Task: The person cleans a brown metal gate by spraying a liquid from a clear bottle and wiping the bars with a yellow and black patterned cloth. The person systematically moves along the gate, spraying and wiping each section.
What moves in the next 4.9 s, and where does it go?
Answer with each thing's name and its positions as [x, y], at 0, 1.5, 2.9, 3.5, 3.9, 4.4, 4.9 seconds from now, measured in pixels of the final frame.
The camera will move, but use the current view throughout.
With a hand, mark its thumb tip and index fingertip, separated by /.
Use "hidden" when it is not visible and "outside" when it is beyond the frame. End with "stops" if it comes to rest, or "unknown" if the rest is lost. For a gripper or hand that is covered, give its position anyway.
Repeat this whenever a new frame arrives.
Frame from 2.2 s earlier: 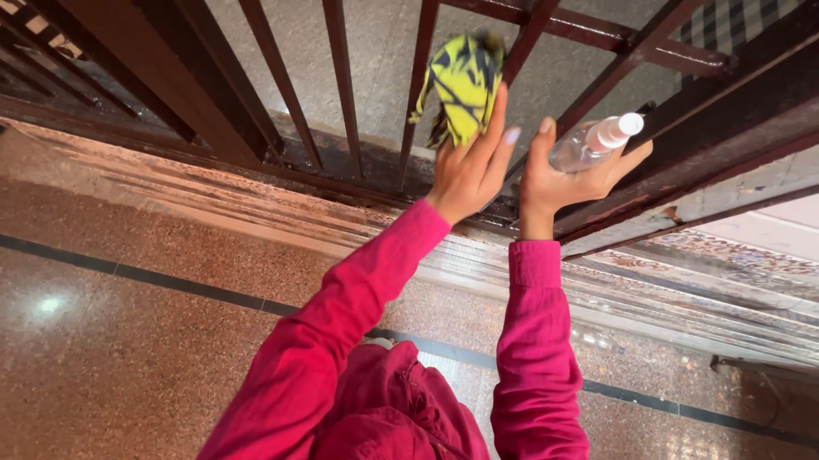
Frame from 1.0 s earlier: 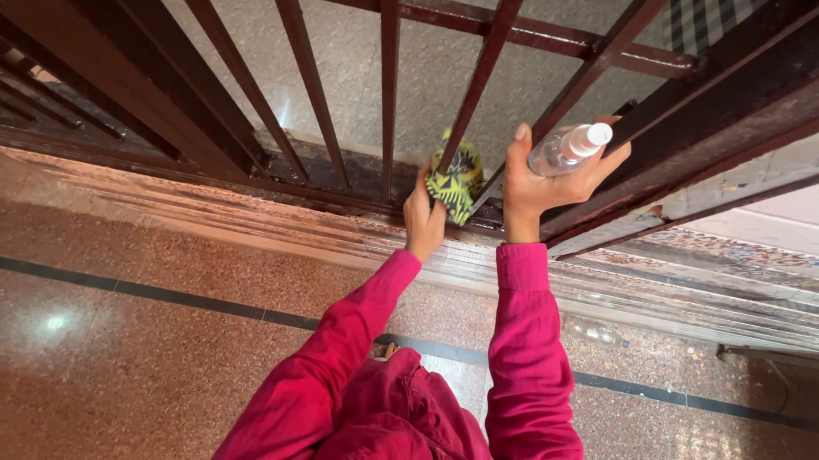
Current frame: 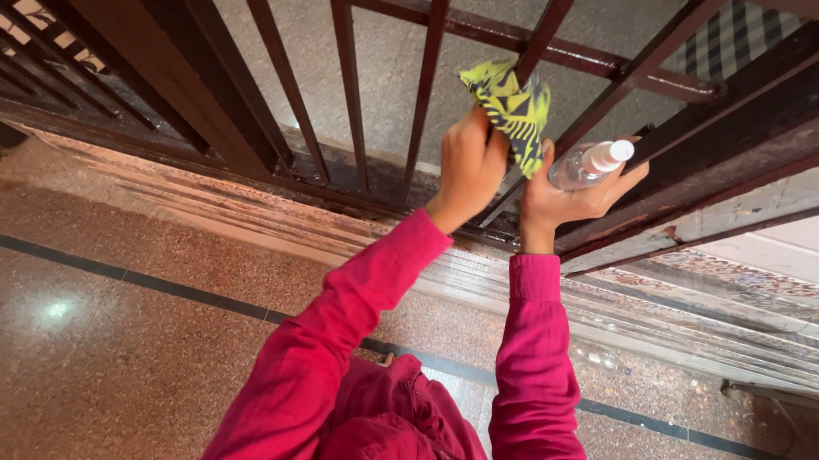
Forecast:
yellow and black patterned cloth: [511, 107] [555, 125] [491, 159] [495, 164] [523, 109] [511, 123] [510, 125]
left hand: [499, 121]/[502, 114] [552, 115]/[521, 109] [492, 167]/[491, 148] [499, 167]/[486, 144] [541, 132]/[524, 93] [522, 153]/[513, 126] [509, 140]/[508, 113]
right hand: [544, 141]/[625, 142] [564, 151]/[619, 144] [551, 143]/[630, 138] [556, 144]/[640, 141] [557, 140]/[631, 137] [559, 137]/[633, 137] [546, 140]/[603, 143]

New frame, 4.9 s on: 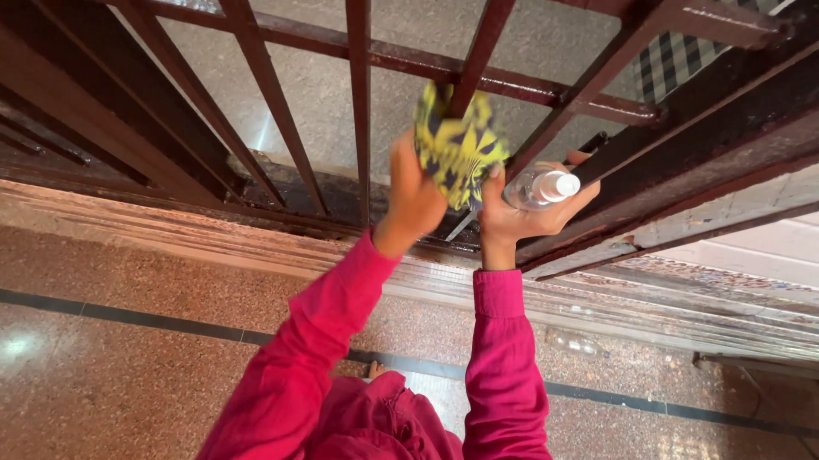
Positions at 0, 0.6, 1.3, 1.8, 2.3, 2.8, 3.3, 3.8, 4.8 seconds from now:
yellow and black patterned cloth: [458, 143] [435, 192] [444, 170] [428, 205] [440, 176] [469, 103] [430, 190] [424, 212] [351, 112]
left hand: [458, 160]/[455, 131] [439, 204]/[433, 186] [455, 195]/[448, 171] [430, 218]/[428, 207] [473, 195]/[476, 183] [473, 122]/[487, 113] [446, 201]/[454, 191] [413, 229]/[423, 217] [327, 83]/[363, 72]
right hand: [493, 163]/[555, 160] [502, 153]/[608, 167] [501, 158]/[604, 167] [501, 158]/[603, 165] [503, 154]/[587, 158] [504, 157]/[587, 159] [502, 161]/[600, 170] [505, 158]/[590, 160] [500, 152]/[580, 158]

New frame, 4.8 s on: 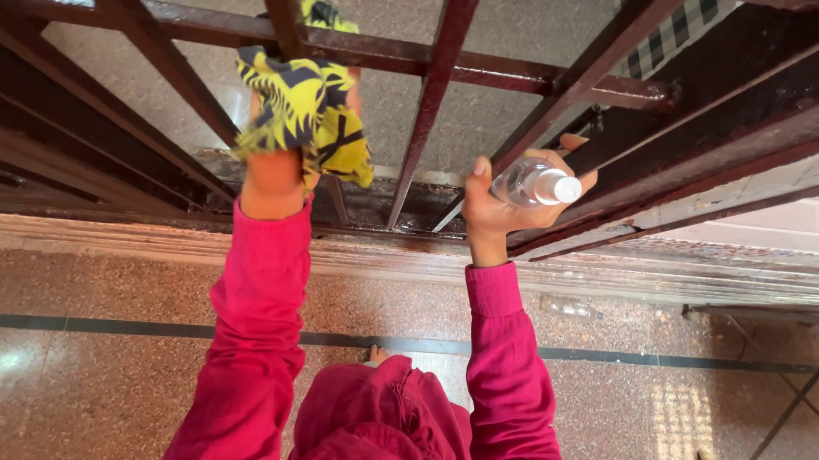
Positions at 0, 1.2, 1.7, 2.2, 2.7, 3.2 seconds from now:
yellow and black patterned cloth: [305, 112] [333, 211] [338, 198] [266, 109] [341, 141] [351, 211]
clear spray bottle with white nozzle: [531, 184] [527, 187] [531, 175] [541, 175] [547, 173] [539, 172]
left hand: [270, 82]/[313, 62] [360, 213]/[355, 203] [349, 200]/[349, 190] [226, 68]/[303, 64] [358, 156]/[353, 137] [358, 215]/[353, 201]
right hand: [479, 153]/[568, 151] [470, 162]/[506, 147] [472, 147]/[575, 144] [482, 148]/[606, 158] [491, 148]/[609, 154] [488, 150]/[604, 160]

